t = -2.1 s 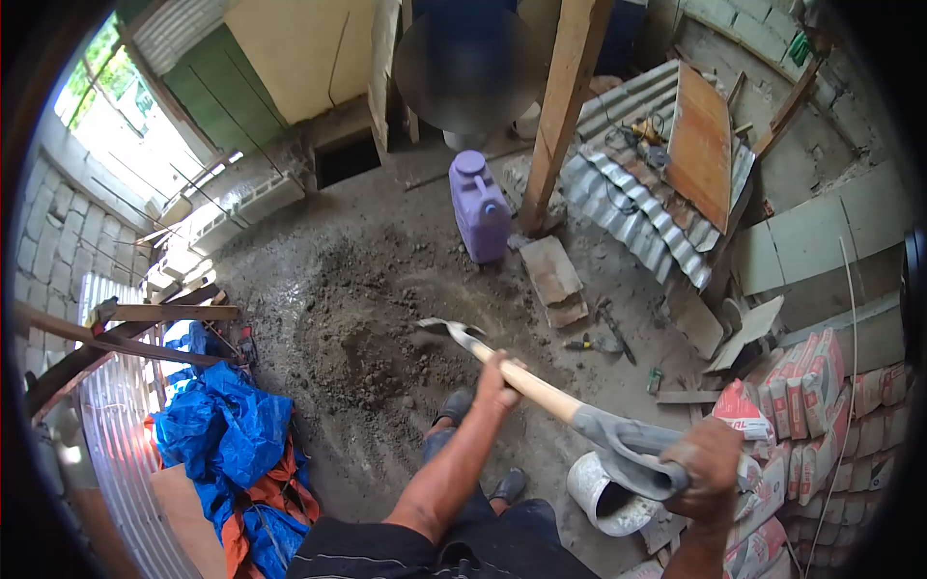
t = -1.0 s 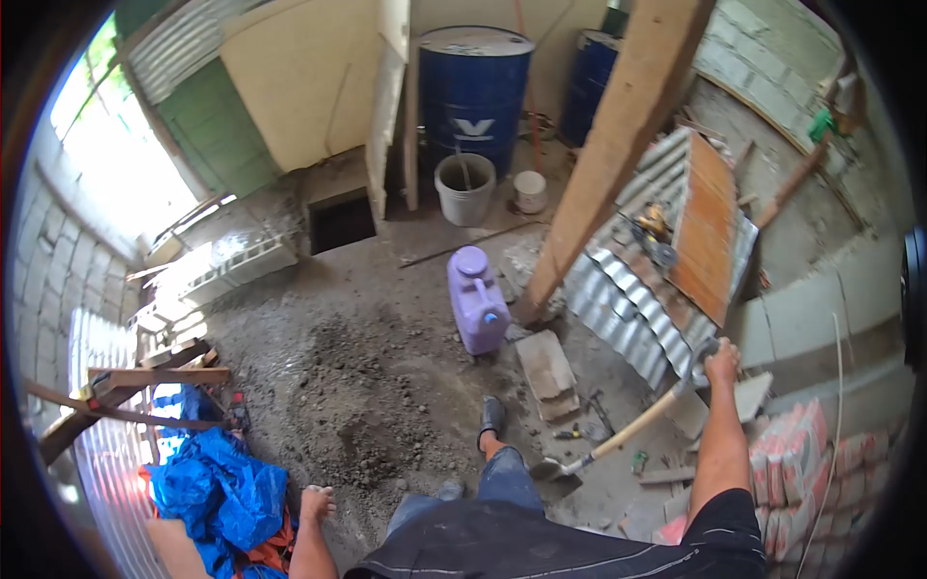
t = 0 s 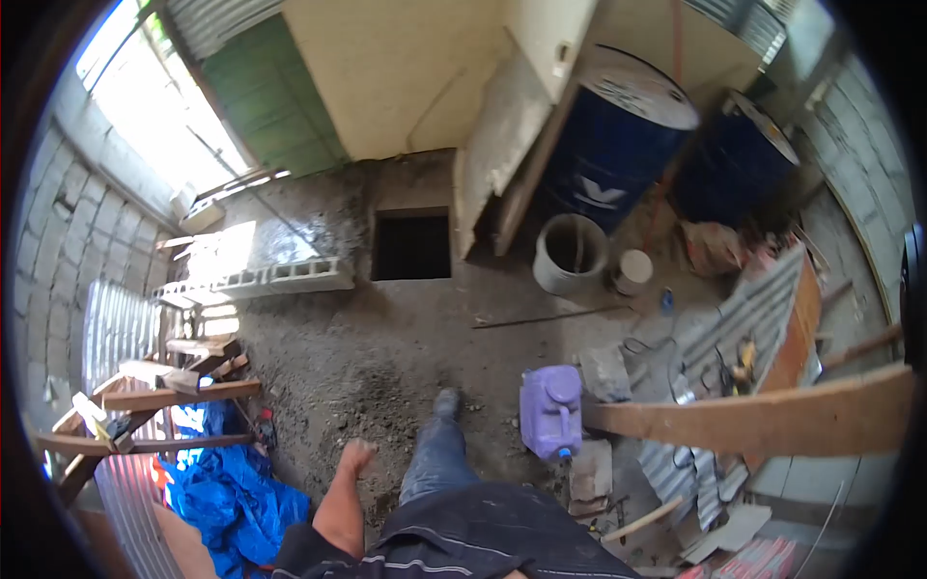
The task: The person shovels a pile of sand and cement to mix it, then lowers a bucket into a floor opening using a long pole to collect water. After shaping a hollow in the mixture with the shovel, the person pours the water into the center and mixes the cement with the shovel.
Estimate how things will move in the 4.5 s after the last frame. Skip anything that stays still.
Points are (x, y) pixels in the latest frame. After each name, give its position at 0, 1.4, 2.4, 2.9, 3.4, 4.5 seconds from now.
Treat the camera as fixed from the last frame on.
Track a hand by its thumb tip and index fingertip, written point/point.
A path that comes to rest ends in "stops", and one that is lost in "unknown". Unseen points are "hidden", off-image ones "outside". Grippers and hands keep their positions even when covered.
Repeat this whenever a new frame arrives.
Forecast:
long orange pole: (672, 152) (672, 152) (672, 152) (685, 102) (737, 132) (533, 73)
small white bucket with red label and yellow cord: (633, 271) (633, 271) (633, 271) (633, 271) (693, 152) (527, 193)
left hand: (374, 453)/(371, 452) (386, 247)/(386, 251) (673, 122)/(663, 100) (669, 118)/(654, 101) (669, 116)/(658, 97) (308, 377)/(305, 391)
right hand: (591, 549)/(591, 546) (648, 226)/(647, 228) (681, 158)/(681, 160) (670, 140)/(671, 144) (733, 130)/(732, 135) outside/(698, 13)

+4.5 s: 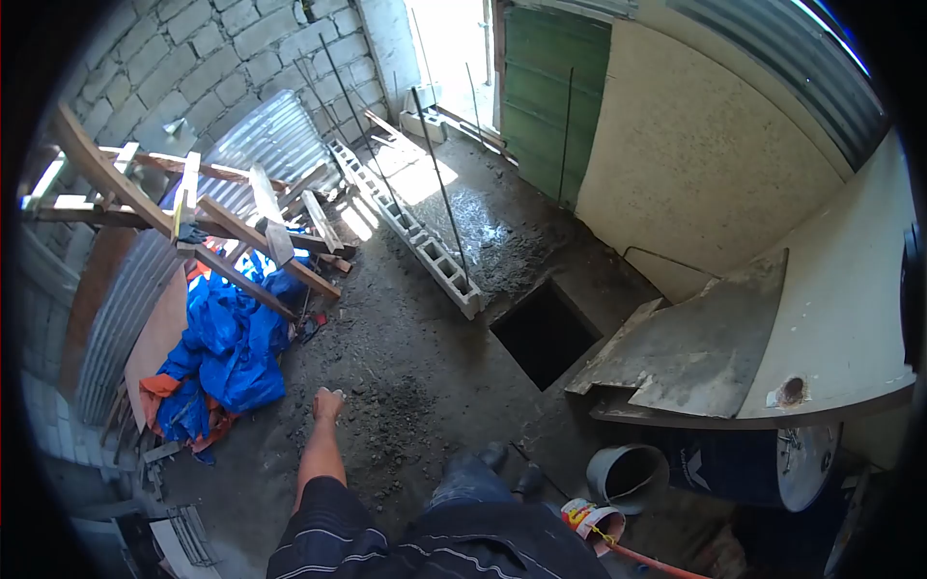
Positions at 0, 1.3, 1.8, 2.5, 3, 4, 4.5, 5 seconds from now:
long orange pole: (666, 566) (694, 424) (591, 398) (573, 375) (568, 309) (569, 272) (538, 326) (531, 340)
small white bucket with red label and yellow cord: (591, 525) (537, 390) (483, 358) hidden hidden (522, 269) (524, 310) (515, 332)
left hand: (343, 393)/(333, 395) (417, 488)/(406, 488) (376, 437)/(370, 437) (370, 427)/(367, 428) (492, 353)/(488, 327) (565, 324)/(558, 308) (507, 398)/(502, 395) (510, 388)/(508, 388)

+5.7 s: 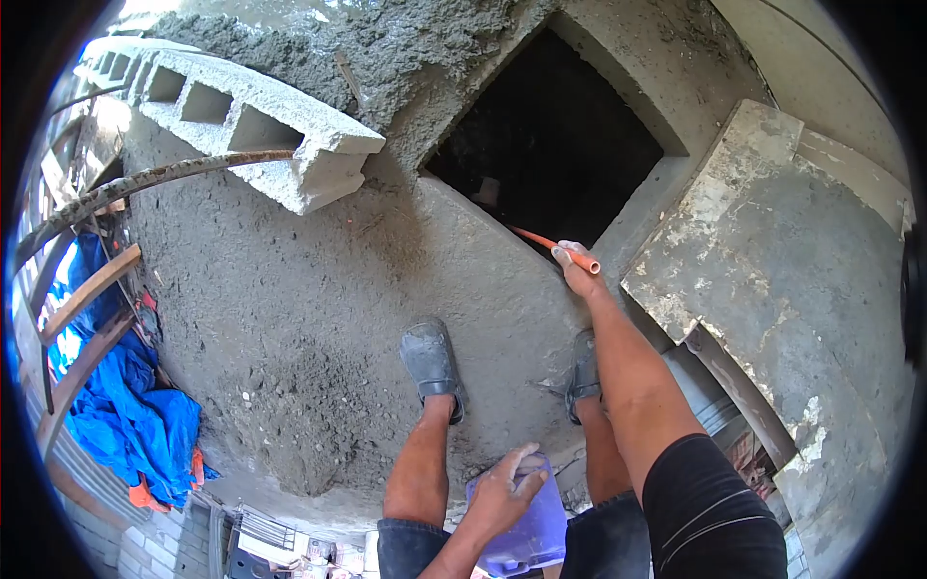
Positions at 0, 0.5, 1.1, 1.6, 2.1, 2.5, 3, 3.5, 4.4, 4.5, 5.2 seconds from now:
long orange pole: (553, 246) (702, 248) hidden (565, 235) (550, 242) (692, 423) hidden hidden hidden hidden hidden
small white bucket with red label and yellow cord: (485, 191) (528, 200) (784, 419) hidden hidden hidden hidden hidden hidden hidden hidden
left hand: (544, 475)/(534, 450) (550, 467)/(536, 441) (518, 500)/(502, 476) (529, 493)/(517, 461) (504, 484)/(491, 450) (515, 533)/(500, 507) unknown
right hand: (557, 250)/(564, 245) (718, 216)/(707, 247) unknown

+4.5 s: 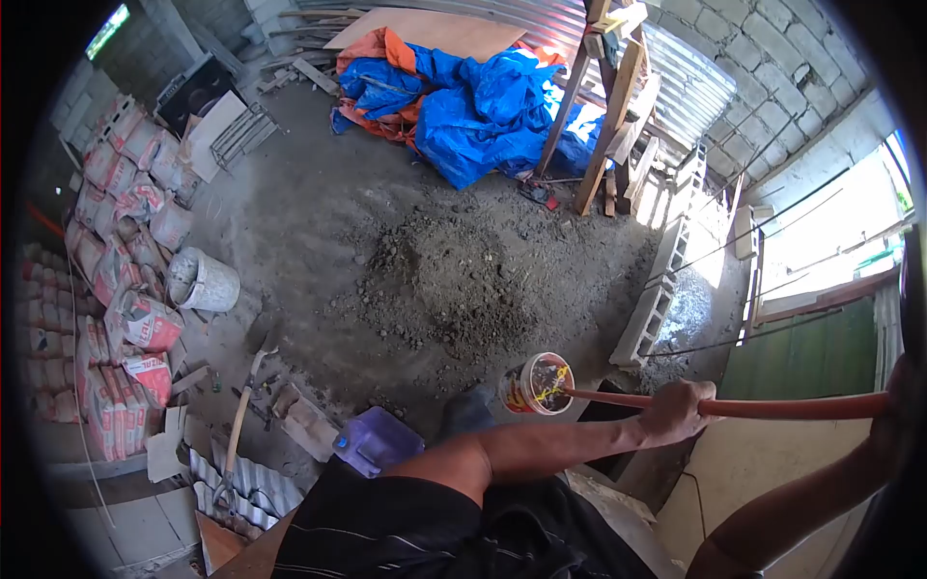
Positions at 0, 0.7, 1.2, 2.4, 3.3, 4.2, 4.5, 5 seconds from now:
long orange pole: (731, 408) (632, 196) (618, 168) (353, 36) outside outside outside outside
small white bucket with red label and yellow cord: (540, 385) (511, 297) (501, 309) (381, 183) (380, 150) stops
left hand: (716, 413)/(704, 404) (628, 205)/(613, 208) (610, 185)/(591, 166) (193, 342)/(194, 347) (232, 126)/(233, 131) (306, 36)/(305, 38) (311, 39)/(309, 40) (310, 48)/(309, 46)

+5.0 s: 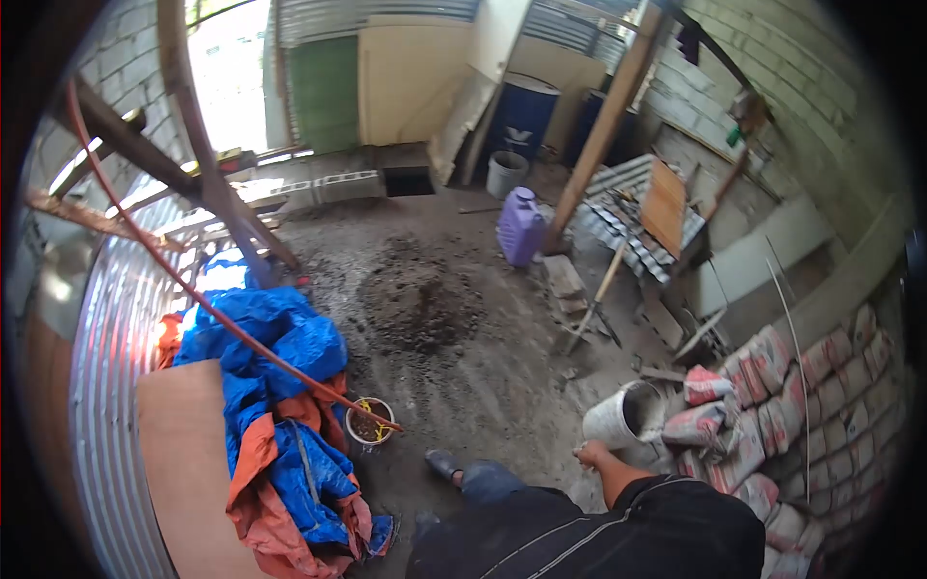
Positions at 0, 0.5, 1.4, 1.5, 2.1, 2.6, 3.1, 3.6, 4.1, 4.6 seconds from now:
shovel with wooden shaft and grey grip: (605, 282) (605, 282) (605, 282) (605, 282) hidden hidden hidden hidden (615, 275) (618, 245)
left hand: (351, 560)/(351, 563) (417, 468)/(414, 472) (484, 355)/(472, 360) (497, 299)/(487, 305) (480, 337)/(469, 351) (531, 268)/(524, 278) (532, 251)/(524, 259) (521, 258)/(508, 264) (520, 250)/(508, 257) (518, 258)/(508, 266)
right hand: (573, 452)/(582, 458) (623, 465)/(620, 469) (650, 343)/(648, 349) (655, 332)/(654, 338) (634, 233)/(639, 233) (627, 221)/(639, 218) (628, 244)/(637, 240) (639, 223)/(637, 214) (636, 216)/(636, 213) (638, 194)/(638, 193)

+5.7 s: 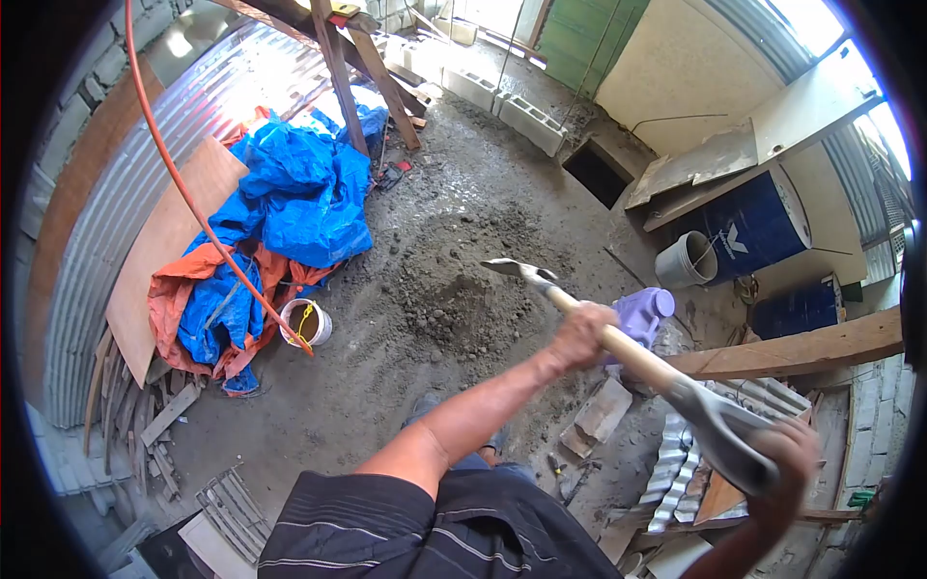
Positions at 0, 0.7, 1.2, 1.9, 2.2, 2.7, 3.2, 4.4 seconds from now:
shovel with wooden shaft and grey grip: (623, 347) (559, 361) (558, 362) (613, 331) (593, 262) (562, 303) (598, 335) (647, 318)
left hand: (612, 334)/(614, 325) (555, 356)/(553, 340) (548, 356)/(551, 343) (597, 327)/(598, 321) (589, 264)/(586, 260) (557, 305)/(556, 297) (587, 333)/(588, 324) (626, 309)/(621, 302)
right hand: (738, 458)/(754, 449) (629, 442)/(634, 441) (627, 435)/(632, 433) (705, 390)/(717, 383) (707, 336)/(719, 322) (656, 352)/(656, 344) (690, 388)/(692, 383) (778, 426)/(768, 367)

